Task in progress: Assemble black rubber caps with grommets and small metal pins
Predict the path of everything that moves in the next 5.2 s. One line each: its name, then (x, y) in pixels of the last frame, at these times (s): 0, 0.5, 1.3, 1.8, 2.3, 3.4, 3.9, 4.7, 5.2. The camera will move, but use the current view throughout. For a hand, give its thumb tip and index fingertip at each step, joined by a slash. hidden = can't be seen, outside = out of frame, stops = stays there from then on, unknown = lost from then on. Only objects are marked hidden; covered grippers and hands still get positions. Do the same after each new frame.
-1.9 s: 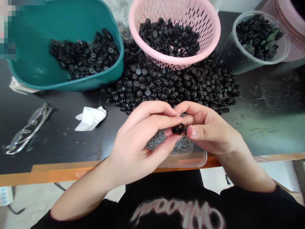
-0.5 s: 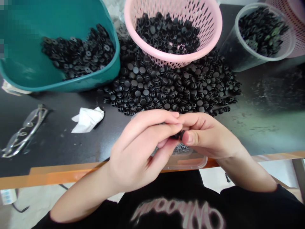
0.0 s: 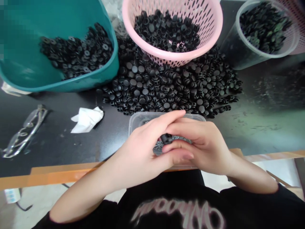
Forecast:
black cap assembly: (166, 138) (167, 140) (173, 137) (178, 136) (175, 127) (179, 137) (170, 138) hidden hidden
left hand: (193, 161)/(192, 113) (189, 155)/(195, 124) (192, 157)/(203, 120) (174, 140)/(188, 129) (167, 132)/(174, 129) (171, 136)/(182, 131) (187, 153)/(195, 123) (89, 61)/(89, 47) (101, 73)/(96, 70)
right hand: (162, 148)/(160, 149) (162, 149)/(157, 151) (168, 148)/(160, 152) (186, 131)/(160, 139) (179, 121)/(161, 128) (181, 146)/(174, 146) (164, 149)/(162, 147) (179, 77)/(172, 62) (154, 48)/(156, 43)

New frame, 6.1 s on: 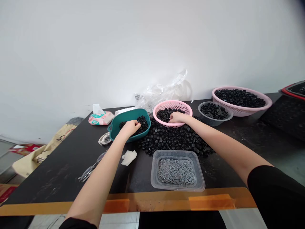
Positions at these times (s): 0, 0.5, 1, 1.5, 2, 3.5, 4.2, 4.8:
handful of black caps: hidden hidden hidden (186, 120) (191, 155) (181, 180) hidden hidden
left hand: (141, 128)/(139, 126) (145, 131)/(142, 130) (144, 129)/(141, 127) (142, 114)/(142, 125) (172, 148)/(170, 158) (169, 173)/(168, 179) (172, 153)/(176, 155) (167, 165)/(168, 170)
right hand: (168, 123)/(170, 122) (167, 123)/(168, 122) (167, 118)/(168, 117) (176, 115)/(178, 117) (179, 147)/(184, 153) (183, 183)/(183, 181) (179, 161)/(175, 164) (175, 156)/(177, 159)

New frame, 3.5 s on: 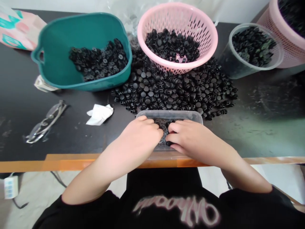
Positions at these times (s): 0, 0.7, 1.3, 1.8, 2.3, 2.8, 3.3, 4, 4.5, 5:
black grommet: hidden hidden hidden (169, 121) (177, 124) (180, 120) (183, 127) (176, 127) (172, 127) (171, 128)
small metal spring pin: hidden hidden (172, 124) (175, 121) (183, 120) (187, 116) (188, 124) (181, 124) (177, 124) (174, 125)
black rubber cap: hidden hidden hidden hidden hidden hidden hidden (190, 116) (182, 123) (178, 122)
left hand: (157, 137)/(154, 144) (167, 122)/(174, 127) (154, 130)/(156, 135) (167, 125)/(168, 125) (184, 131)/(184, 121) (180, 125)/(183, 119) (184, 132)/(193, 120) (177, 127)/(189, 126) (178, 129)/(187, 122) (176, 130)/(180, 116)
right hand: (171, 146)/(172, 145) (176, 131)/(168, 138) (171, 126)/(173, 132) (174, 127)/(174, 127) (180, 126)/(182, 123) (185, 119)/(179, 122) (185, 129)/(182, 126) (191, 121)/(190, 113) (187, 122)/(185, 115) (183, 120)/(178, 114)

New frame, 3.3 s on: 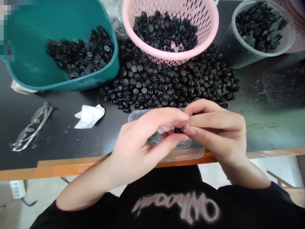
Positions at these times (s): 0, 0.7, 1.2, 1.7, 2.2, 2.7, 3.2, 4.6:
black grommet: (179, 130) (171, 131) (166, 131) (165, 132) (168, 127) (177, 124) (172, 122) (173, 124)
small metal spring pin: (185, 127) (177, 128) (171, 128) (169, 128) hidden hidden hidden hidden
black rubber cap: hidden (186, 118) (177, 127) (173, 124) (171, 123) (180, 126) (176, 122) (178, 125)
left hand: (180, 135)/(190, 123) (172, 130)/(186, 129) (174, 132)/(183, 126) (172, 132)/(175, 117) (174, 128)/(176, 116) (181, 135)/(185, 120) (172, 126)/(178, 120) (174, 131)/(174, 125)
right hand: (181, 133)/(177, 131) (187, 124)/(186, 114) (184, 126)/(181, 118) (178, 122)/(172, 115) (174, 127)/(170, 114) (181, 125)/(171, 125) (179, 123)/(176, 116) (182, 129)/(179, 124)

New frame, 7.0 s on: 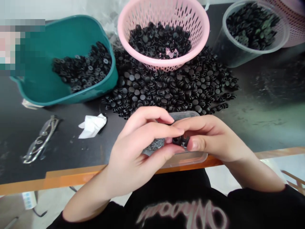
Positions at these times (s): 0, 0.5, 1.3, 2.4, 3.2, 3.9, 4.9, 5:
black grommet: (179, 141) (179, 138) (182, 88) hidden hidden hidden hidden hidden
black rubber cap: (183, 141) (181, 139) (182, 88) hidden hidden hidden hidden hidden
black grommet: hidden hidden hidden hidden (154, 137) (161, 130) (163, 126) (163, 125)
small metal spring pin: hidden hidden hidden hidden (161, 137) (174, 132) (169, 125) (169, 124)
left hand: (177, 144)/(183, 136) (174, 144)/(190, 130) (143, 112)/(150, 105) (146, 139)/(147, 147) (152, 142)/(153, 142) (157, 131)/(168, 129) (163, 128)/(168, 127) (161, 127)/(165, 126)
right hand: (183, 146)/(170, 144) (178, 145)/(171, 148) (178, 98)/(172, 82) (165, 146)/(169, 155) (161, 139)/(161, 140) (174, 134)/(173, 135) (178, 123)/(165, 121) (181, 118)/(163, 108)

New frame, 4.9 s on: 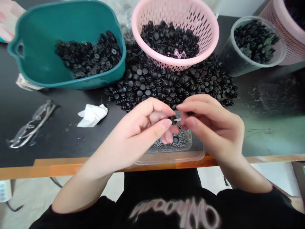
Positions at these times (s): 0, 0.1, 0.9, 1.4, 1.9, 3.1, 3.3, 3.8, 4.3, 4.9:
black grommet: (172, 120) (171, 119) (178, 125) (175, 164) (180, 161) hidden hidden (174, 120) (180, 112) (178, 116)
small metal spring pin: (177, 120) (177, 119) (182, 123) hidden hidden hidden hidden (178, 124) (174, 113) (172, 116)
black rubber cap: (190, 114) (187, 110) (180, 123) (176, 163) (181, 160) (181, 140) (181, 136) (160, 111) (167, 114) (168, 117)
left hand: (171, 122)/(176, 121) (169, 121)/(174, 120) (174, 132)/(185, 121) (171, 152)/(186, 154) (179, 155)/(188, 157) (181, 136)/(187, 135) (184, 135)/(184, 134) (160, 118)/(177, 104) (165, 122)/(176, 102) (164, 123)/(170, 113)
right hand: (185, 119)/(175, 115) (188, 114)/(175, 102) (175, 131)/(171, 125) (177, 174)/(173, 166) (179, 170)/(183, 166) (175, 145)/(171, 138) (182, 117)/(169, 115) (178, 121)/(173, 116) (181, 118)/(179, 106) (178, 124)/(179, 115)

